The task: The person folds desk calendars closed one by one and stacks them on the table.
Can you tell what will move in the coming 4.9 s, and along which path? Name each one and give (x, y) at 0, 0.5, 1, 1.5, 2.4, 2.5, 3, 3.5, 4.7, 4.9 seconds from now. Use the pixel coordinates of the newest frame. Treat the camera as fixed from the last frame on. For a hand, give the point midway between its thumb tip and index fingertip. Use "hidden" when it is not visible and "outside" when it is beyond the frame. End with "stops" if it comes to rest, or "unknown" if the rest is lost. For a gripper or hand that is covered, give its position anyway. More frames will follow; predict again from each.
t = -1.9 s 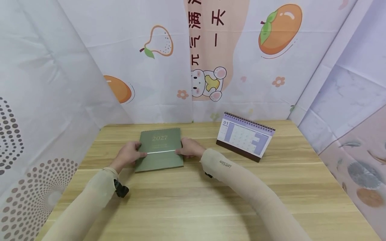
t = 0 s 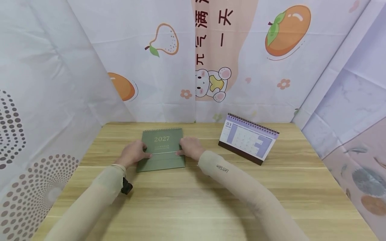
left hand: (146, 154) (144, 157) (143, 156) (159, 148) (201, 123) (208, 120) (213, 110) (222, 112) (232, 113) (231, 114)
right hand: (178, 154) (179, 154) (184, 151) (204, 136) (263, 115) (270, 113) (283, 115) (276, 126) (275, 135) (273, 136)

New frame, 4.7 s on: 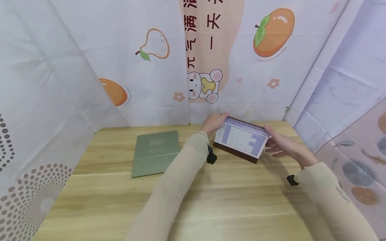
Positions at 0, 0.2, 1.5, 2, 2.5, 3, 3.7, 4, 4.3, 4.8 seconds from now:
right hand: (267, 133) (265, 134) (267, 133) (267, 132) (266, 131) (266, 131) (263, 129) (264, 127) stops

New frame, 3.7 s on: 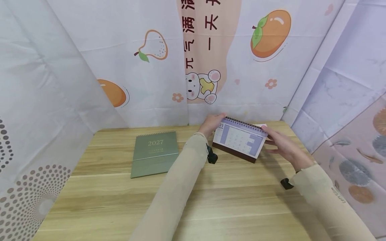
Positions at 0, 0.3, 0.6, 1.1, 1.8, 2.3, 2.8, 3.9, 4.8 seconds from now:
brown desk calendar: (239, 139) (239, 139) (239, 138) (239, 138) (240, 137) (240, 136) (241, 133) stops

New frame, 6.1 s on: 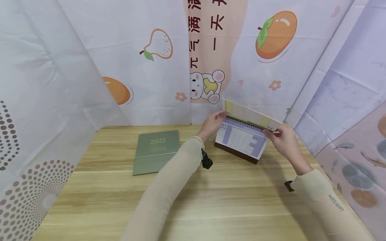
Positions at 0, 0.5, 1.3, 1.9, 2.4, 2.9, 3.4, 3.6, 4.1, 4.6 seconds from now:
left hand: (225, 110) (223, 113) (219, 117) (218, 124) (218, 125) (217, 128) (217, 132) (217, 133) (217, 137) (218, 138)
right hand: (265, 130) (265, 130) (270, 132) (268, 133) (278, 140) (269, 150) (266, 152) (265, 152) stops

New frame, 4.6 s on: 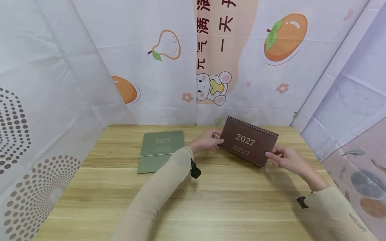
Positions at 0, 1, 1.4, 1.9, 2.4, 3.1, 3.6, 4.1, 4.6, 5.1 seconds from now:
brown desk calendar: (246, 142) (247, 142) (247, 141) (247, 142) (247, 141) (248, 144) (246, 145) (245, 144) (236, 141) (221, 142)
left hand: (223, 139) (222, 141) (222, 138) (225, 141) (225, 143) (225, 147) (224, 150) (222, 151) (213, 155) (199, 156)
right hand: (268, 157) (267, 159) (266, 159) (264, 160) (261, 162) (261, 164) (260, 165) (261, 164) (254, 161) (241, 157)

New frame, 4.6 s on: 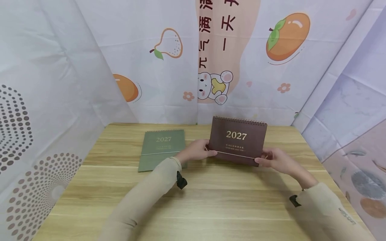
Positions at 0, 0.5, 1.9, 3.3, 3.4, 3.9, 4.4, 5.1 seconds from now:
brown desk calendar: (237, 141) (222, 141) (190, 137) (188, 140) (187, 140) (186, 143) (184, 145) (177, 144)
left hand: (214, 154) (200, 155) (169, 149) (166, 139) (165, 139) (163, 141) (160, 140) (155, 139)
right hand: (255, 161) (242, 156) (215, 145) (212, 146) (212, 146) (210, 146) (208, 147) (201, 146)

